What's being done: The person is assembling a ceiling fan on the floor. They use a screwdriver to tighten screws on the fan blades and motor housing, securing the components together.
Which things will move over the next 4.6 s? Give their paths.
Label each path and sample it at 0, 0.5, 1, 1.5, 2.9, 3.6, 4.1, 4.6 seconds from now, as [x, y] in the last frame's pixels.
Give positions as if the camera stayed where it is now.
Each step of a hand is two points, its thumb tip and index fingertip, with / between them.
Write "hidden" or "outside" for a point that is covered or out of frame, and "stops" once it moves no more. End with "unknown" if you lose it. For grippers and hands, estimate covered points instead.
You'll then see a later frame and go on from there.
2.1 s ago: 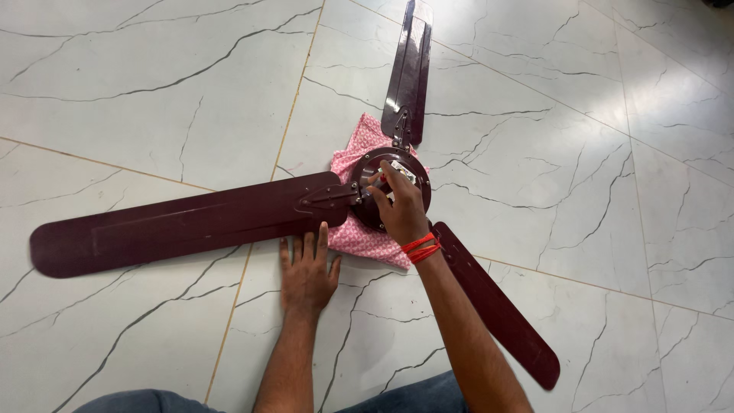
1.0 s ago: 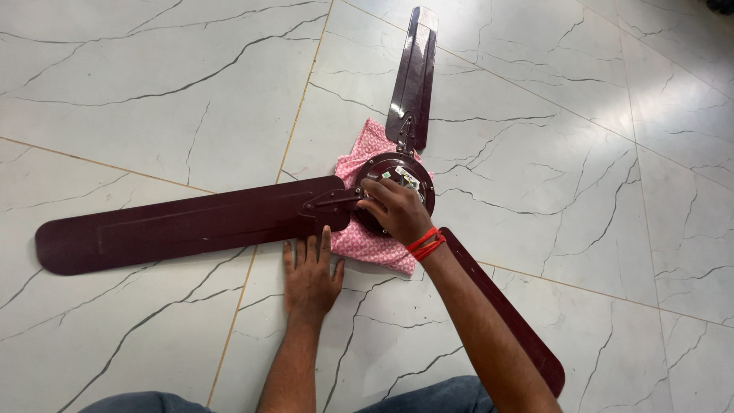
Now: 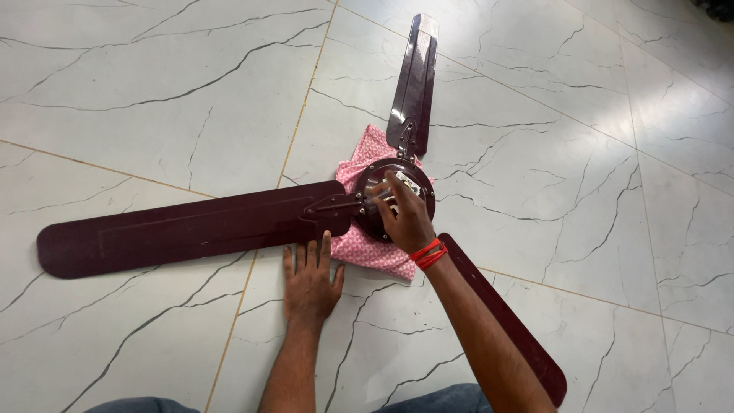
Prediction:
small screwdriver with red cap: [377, 190] [372, 184] [362, 184] hidden hidden [394, 249] [400, 238] [388, 226]
left hand: [343, 269]/[325, 232] [344, 268]/[325, 232] [344, 269]/[325, 232] [344, 268]/[325, 232] [344, 267]/[328, 232] [332, 276]/[304, 240] [264, 270]/[276, 200] [253, 260]/[275, 198]
right hand: [374, 199]/[385, 167] [365, 188]/[372, 158] [355, 190]/[359, 168] [349, 191]/[349, 173] [355, 186]/[363, 196] [381, 241]/[387, 236] [387, 232]/[386, 226] [375, 218]/[382, 215]

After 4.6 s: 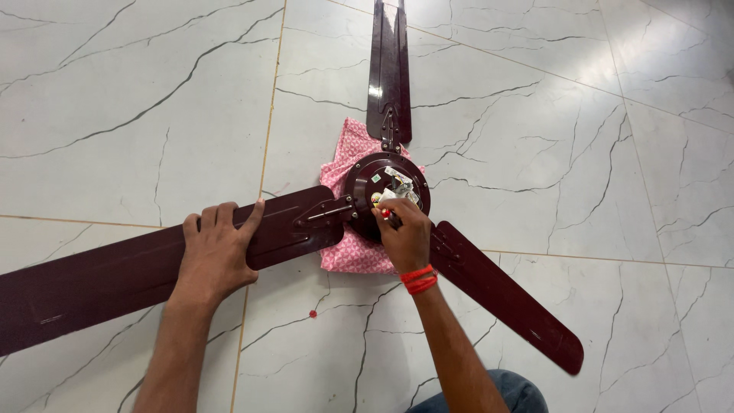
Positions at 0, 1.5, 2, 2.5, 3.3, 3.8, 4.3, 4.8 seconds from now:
small screwdriver with red cap: [389, 216] [387, 177] [382, 186] [374, 189] [367, 185] [365, 185] [363, 186] [478, 218]
left hand: [248, 278]/[259, 206] [251, 278]/[262, 211] [253, 277]/[264, 211] [254, 277]/[266, 211] [256, 279]/[266, 211] [256, 279]/[266, 210] [257, 279]/[266, 211] [275, 274]/[259, 205]
right hand: [374, 210]/[381, 205] [369, 173]/[377, 182] [368, 185]/[372, 186] [360, 192]/[373, 165] [356, 189]/[362, 163] [351, 191]/[364, 166] [358, 193]/[364, 163] [467, 219]/[504, 199]

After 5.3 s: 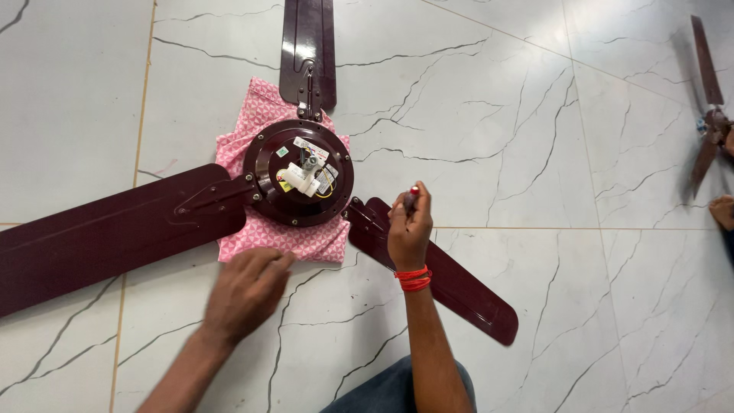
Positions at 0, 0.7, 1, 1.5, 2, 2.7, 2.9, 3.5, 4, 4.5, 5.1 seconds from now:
small screwdriver with red cap: [411, 198] [369, 213] [372, 214] [369, 211] [367, 212] [372, 209] stops
left hand: [292, 271]/[295, 253] [344, 269]/[349, 250] [344, 268]/[348, 250] [342, 267]/[347, 250] [343, 268]/[347, 251] [349, 256]/[344, 238] [342, 233]/[339, 226] [350, 222]/[345, 217] [352, 220]/[347, 219] [352, 222]/[348, 225] [348, 223]/[342, 227]
right hand: [399, 204]/[413, 180] [356, 223]/[367, 207] [355, 224]/[366, 207] [349, 224]/[367, 201] [354, 223]/[368, 200] [354, 220]/[376, 185] [355, 222]/[378, 184] [355, 223]/[376, 184] [356, 225]/[375, 185] stops

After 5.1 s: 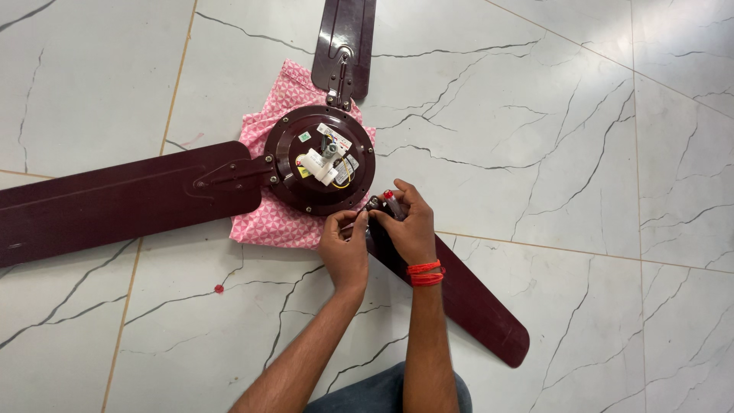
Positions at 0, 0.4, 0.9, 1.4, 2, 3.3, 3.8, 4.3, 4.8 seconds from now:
small screwdriver with red cap: [393, 203] [392, 202] [390, 200] [389, 201] [386, 200] [385, 197] [381, 201] [388, 240] [362, 283]
maroon fan blade: [453, 286] [450, 285] [443, 280] [442, 282] [443, 281] [430, 277] stops
left hand: [363, 213]/[357, 216] [360, 218]/[355, 218] [364, 226]/[359, 210] [363, 228]/[357, 213] [361, 267]/[367, 237] [322, 259]/[322, 217] [321, 258]/[326, 218] stops
right hand: [374, 211]/[393, 181] [371, 208]/[390, 183] [368, 200]/[382, 186] [367, 200]/[380, 190] [365, 199]/[378, 193] [377, 198]/[388, 191] [370, 198]/[380, 192] [378, 238]/[383, 235] [358, 291]/[359, 280]

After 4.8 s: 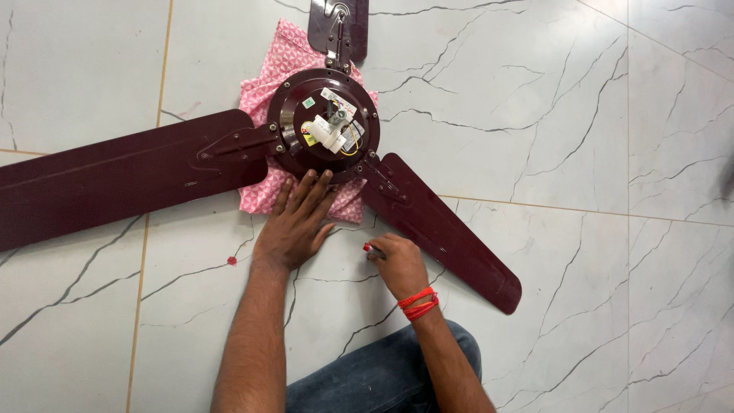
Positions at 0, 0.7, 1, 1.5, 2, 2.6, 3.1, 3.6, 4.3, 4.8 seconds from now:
small screwdriver with red cap: [373, 250] [401, 192] [408, 198] [385, 187] [384, 172] [384, 171] [384, 173] [383, 174] [424, 179] [400, 176]
small silver screw: [371, 182] [377, 203] [368, 209] hidden hidden hidden hidden hidden hidden hidden
right hand: [370, 258]/[370, 247] [383, 188]/[380, 187] [383, 191]/[392, 186] [357, 195]/[380, 177] [359, 178]/[378, 156] [358, 177]/[377, 153] [355, 178]/[377, 156] [355, 178]/[377, 157] [402, 176]/[411, 167] [380, 174]/[387, 166]

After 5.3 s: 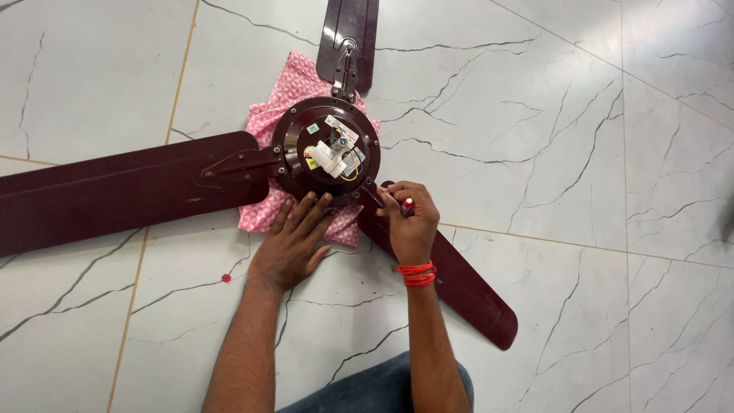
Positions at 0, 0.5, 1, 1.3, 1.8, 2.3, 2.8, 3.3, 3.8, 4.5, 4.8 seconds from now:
small screwdriver with red cap: [407, 206] [376, 211] [367, 212] [370, 211] [369, 207] [403, 195] [392, 207] [390, 207] [386, 197] [380, 198] [379, 195]
small silver screw: [382, 192] [360, 194] stops
right hand: [384, 194]/[389, 201] [363, 199]/[366, 200] [362, 204]/[359, 202] [359, 200]/[360, 198] [353, 197]/[361, 198] [390, 190]/[398, 177] [385, 206]/[393, 198] [379, 206]/[389, 196] [374, 194]/[399, 180] [371, 199]/[388, 184] [375, 200]/[389, 184]

